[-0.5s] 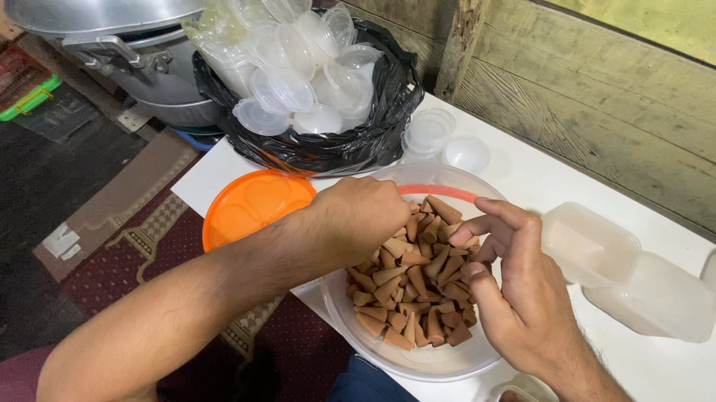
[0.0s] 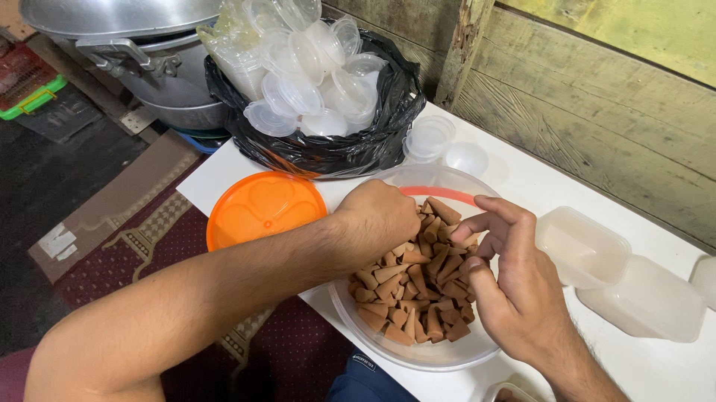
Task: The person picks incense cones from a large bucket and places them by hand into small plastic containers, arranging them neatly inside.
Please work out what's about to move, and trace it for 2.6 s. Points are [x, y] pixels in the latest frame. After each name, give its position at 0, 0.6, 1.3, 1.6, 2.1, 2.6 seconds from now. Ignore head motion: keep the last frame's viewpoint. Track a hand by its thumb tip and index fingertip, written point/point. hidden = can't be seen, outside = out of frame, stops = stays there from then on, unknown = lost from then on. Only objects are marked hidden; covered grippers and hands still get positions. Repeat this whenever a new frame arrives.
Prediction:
left hand: [378, 233]/[385, 238] [404, 243]/[419, 250] [406, 251]/[425, 245] [438, 245]/[446, 246] [407, 244]/[425, 236] [432, 274]/[454, 287]
right hand: [483, 266]/[481, 207] [507, 260]/[512, 208] [504, 263]/[508, 206] [520, 257]/[547, 205] [519, 257]/[548, 203] [526, 261]/[556, 203]

